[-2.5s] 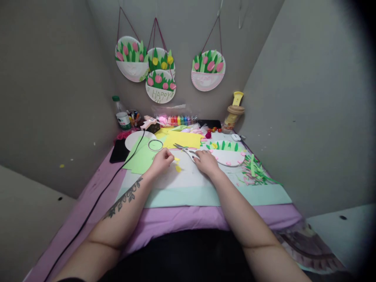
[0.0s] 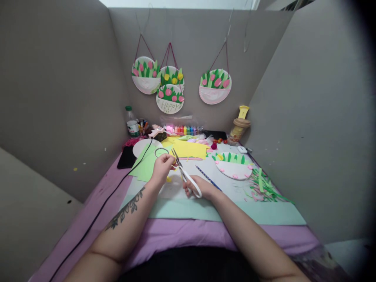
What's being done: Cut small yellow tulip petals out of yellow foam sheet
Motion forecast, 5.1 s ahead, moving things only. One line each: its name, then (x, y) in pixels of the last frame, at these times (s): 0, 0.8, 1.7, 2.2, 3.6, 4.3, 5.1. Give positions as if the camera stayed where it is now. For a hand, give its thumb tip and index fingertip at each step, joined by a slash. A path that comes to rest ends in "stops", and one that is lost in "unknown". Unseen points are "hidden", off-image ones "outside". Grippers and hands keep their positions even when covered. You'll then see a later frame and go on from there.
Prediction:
white-handled scissors: (186, 175) (186, 174) (187, 174) (188, 174) (192, 166) (198, 162) (201, 163)
small yellow foam petal: (175, 164) (175, 162) (174, 160) (173, 159) (173, 162) (180, 171) (182, 172)
left hand: (174, 160)/(174, 161) (175, 160)/(174, 162) (174, 159)/(174, 162) (174, 161)/(172, 163) (174, 160)/(173, 160) (181, 170)/(178, 169) (182, 168)/(179, 168)
right hand: (182, 186)/(185, 187) (181, 186)/(185, 187) (184, 187)/(187, 187) (186, 187)/(190, 187) (192, 175)/(193, 176) (202, 167)/(203, 167) (189, 176)/(185, 173)

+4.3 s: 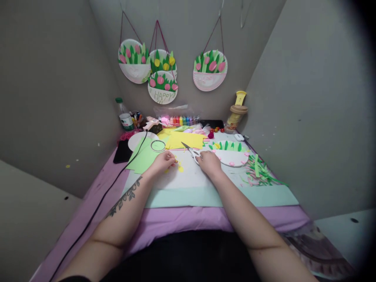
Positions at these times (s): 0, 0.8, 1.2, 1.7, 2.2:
left hand: (176, 161)/(174, 160) (178, 159)/(175, 160) (182, 161)/(179, 160) (183, 164)/(182, 166) (177, 163)/(177, 164)
right hand: (198, 157)/(199, 157) (185, 167)/(182, 164) (185, 161)/(185, 161) (185, 163)/(184, 165) (184, 171)/(183, 168)

